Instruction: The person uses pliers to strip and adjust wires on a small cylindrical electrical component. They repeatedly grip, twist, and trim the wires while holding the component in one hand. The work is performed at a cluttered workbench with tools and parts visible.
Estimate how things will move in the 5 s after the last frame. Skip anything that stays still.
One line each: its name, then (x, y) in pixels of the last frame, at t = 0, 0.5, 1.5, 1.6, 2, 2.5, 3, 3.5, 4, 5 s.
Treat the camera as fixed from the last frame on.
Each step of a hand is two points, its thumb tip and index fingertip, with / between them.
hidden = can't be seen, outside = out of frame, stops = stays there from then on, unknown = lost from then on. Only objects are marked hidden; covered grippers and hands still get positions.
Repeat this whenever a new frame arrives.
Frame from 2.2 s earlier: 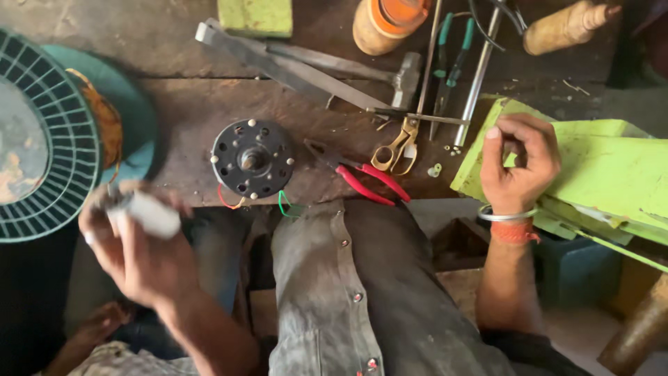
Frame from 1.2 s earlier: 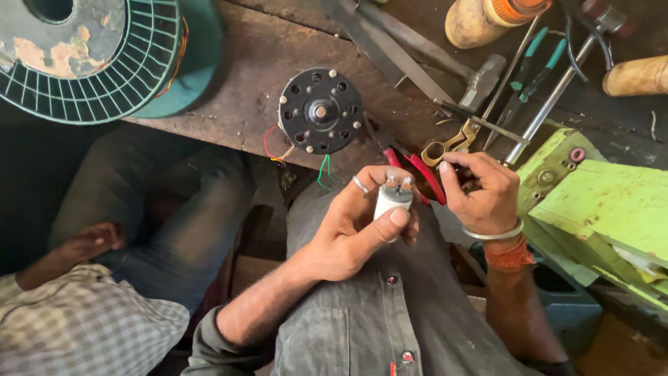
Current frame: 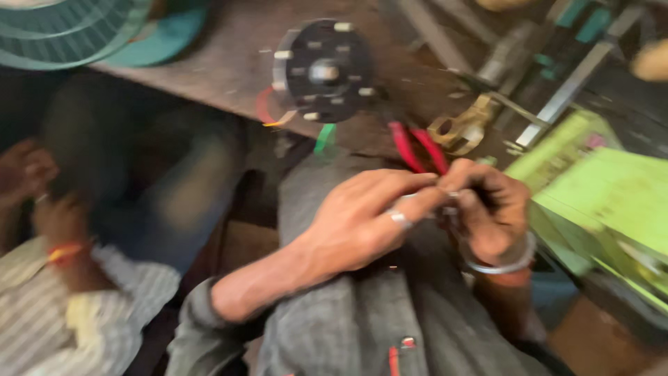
white cylindrical capacitor: (417, 206) (385, 193) (388, 206) (389, 212) (391, 207) (395, 204) (399, 202) (376, 185) (383, 190) (389, 177)
red-handled pliers: (407, 136) (407, 136) (407, 136) (407, 136) (407, 136) (407, 136) (407, 136) (414, 135) (413, 133) (472, 215)
left hand: (410, 215)/(441, 189) (400, 198)/(409, 177) (409, 219)/(420, 186) (415, 227)/(415, 190) (394, 216)/(400, 169) (384, 195)/(397, 170) (388, 199)/(403, 169) (402, 202)/(394, 151) (401, 207)/(394, 167) (401, 200)/(421, 175)
right hand: (464, 187)/(450, 186) (437, 179)/(440, 173) (431, 183)/(431, 172) (431, 188)/(434, 174) (429, 184)/(430, 182) (432, 197)/(422, 195) (430, 190)/(423, 191) (409, 166)/(427, 143) (411, 169)/(435, 153) (481, 221)/(483, 212)

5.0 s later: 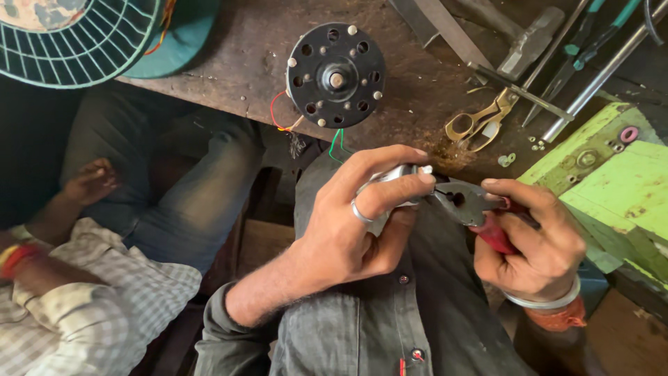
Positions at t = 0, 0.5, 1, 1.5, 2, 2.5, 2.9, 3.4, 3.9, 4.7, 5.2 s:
white cylindrical capacitor: (388, 184) (382, 202) (393, 197) (398, 174) (395, 196) (402, 205) (406, 207) (409, 202) (417, 205) (381, 206) hidden
red-handled pliers: (482, 215) (461, 223) (457, 220) (461, 216) (457, 217) (441, 136) (428, 109) (435, 121) stops
left hand: (404, 205)/(419, 182) (429, 245)/(409, 183) (440, 230)/(414, 170) (445, 219)/(422, 158) (439, 225)/(408, 176) (426, 224)/(425, 185) (431, 225)/(424, 177) (421, 211)/(428, 173) (419, 218)/(432, 181) (388, 208)/(390, 178) unknown
right hand: (492, 221)/(493, 212) (474, 231)/(464, 219) (464, 239)/(459, 219) (469, 233)/(455, 215) (451, 241)/(439, 221) (434, 177)/(445, 155) (435, 145)/(442, 131) (442, 190)/(443, 180) (440, 196)/(446, 192) (433, 218)/(434, 207) (437, 213)/(431, 197)

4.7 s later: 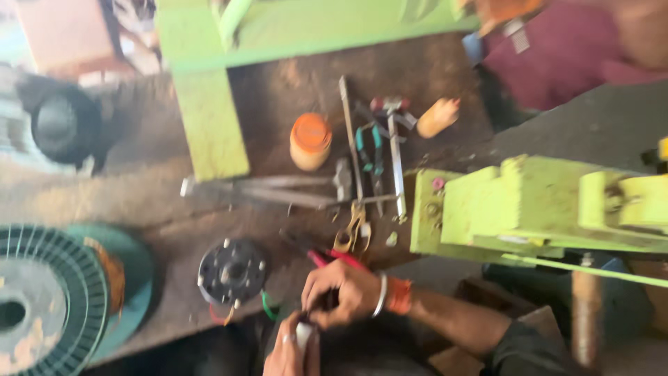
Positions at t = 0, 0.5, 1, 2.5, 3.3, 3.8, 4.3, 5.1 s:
white cylindrical capacitor: (304, 334) hidden hidden (273, 336) (264, 342) (243, 352) (235, 363) (249, 375)
red-handled pliers: (324, 254) (324, 254) (324, 254) (324, 254) (324, 254) (321, 243) (331, 279) outside
right hand: (315, 321)/(312, 313) (328, 314)/(319, 305) (317, 324)/(313, 307) (302, 314)/(295, 305) (298, 313)/(290, 308) (328, 287)/(328, 259) (324, 330)/(319, 312) outside

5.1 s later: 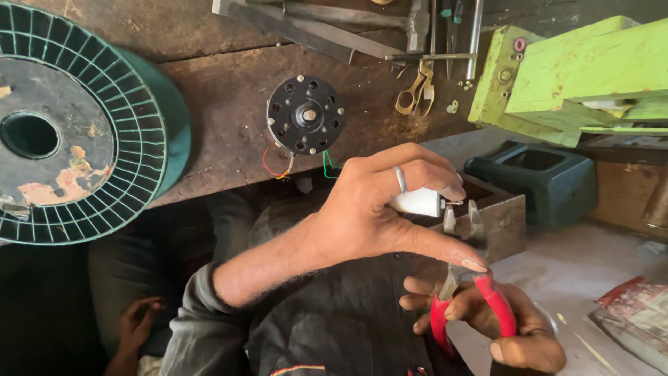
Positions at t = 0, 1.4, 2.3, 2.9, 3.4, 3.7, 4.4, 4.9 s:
white cylindrical capacitor: (417, 202) (405, 202) (401, 202) (405, 214) (402, 234) (400, 243) (401, 232) (400, 214)
red-handled pliers: (466, 280) (437, 263) (443, 270) (469, 281) (467, 292) (462, 296) (463, 291) (451, 283)
left hand: (461, 264)/(448, 193) (463, 246)/(423, 185) (457, 258)/(429, 198) (454, 271)/(429, 215) (435, 282)/(420, 234) (428, 285)/(413, 235) (438, 291)/(423, 226) (466, 262)/(418, 228)
right hand: (500, 352)/(455, 310) (423, 317)/(429, 311) (449, 337)/(429, 313) (489, 343)/(479, 335) (480, 352)/(481, 345) (480, 352)/(478, 344) (476, 334)/(454, 329) (457, 339)/(442, 320)

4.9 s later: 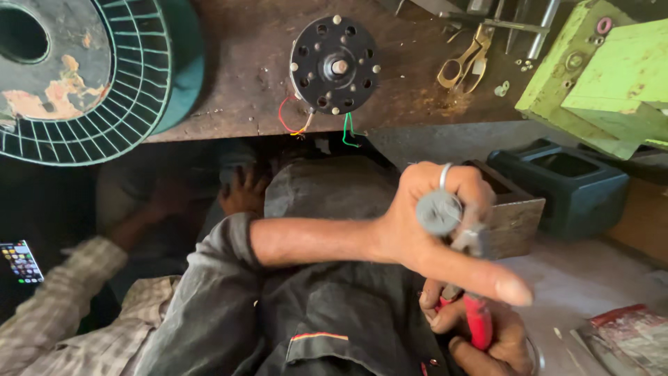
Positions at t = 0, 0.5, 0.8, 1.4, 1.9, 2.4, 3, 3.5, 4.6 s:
white cylindrical capacitor: (438, 212) (449, 212) (456, 215) (453, 221) (448, 221) (423, 192) (433, 197) (456, 175) (474, 213)
red-handled pliers: (468, 292) (480, 297) (485, 298) (495, 295) (483, 291) (483, 278) (492, 272) (500, 281) (500, 293)
left hand: (506, 286)/(455, 232) (502, 286)/(449, 240) (502, 292)/(462, 249) (491, 306)/(434, 241) (485, 296)/(434, 220) (487, 250)/(437, 217) (446, 286)/(429, 224) (475, 223)/(481, 175) (494, 243)/(525, 207)
right hand: (454, 344)/(445, 324) (458, 355)/(449, 331) (484, 362)/(465, 339) (527, 371)/(503, 347) (493, 359)/(491, 350) (463, 336)/(474, 331) (470, 334)/(469, 317) (476, 336)/(482, 329) (492, 351)/(486, 341)

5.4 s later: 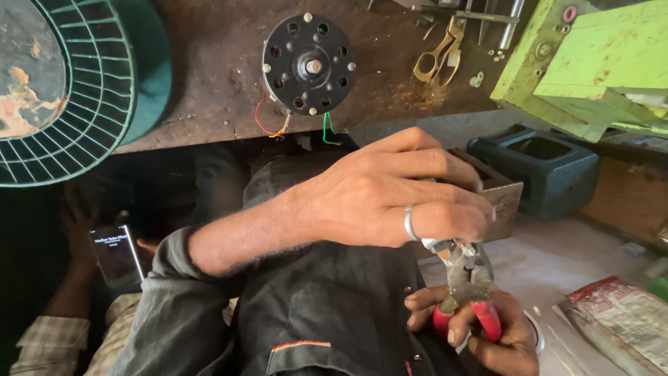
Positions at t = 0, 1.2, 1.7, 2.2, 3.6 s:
white cylindrical capacitor: (438, 240) (433, 204) (432, 214) (417, 215) (396, 168)
red-handled pliers: (469, 297) (469, 283) (458, 291) (444, 285) (409, 60)
left hand: (444, 225)/(475, 223) (435, 211)/(447, 195) (434, 219)/(450, 204) (408, 225)/(433, 212) (423, 172)/(427, 171)
right hand: (467, 342)/(459, 340) (494, 350)/(470, 336) (473, 347)/(470, 340) (461, 338)/(466, 335) (396, 106)/(414, 82)

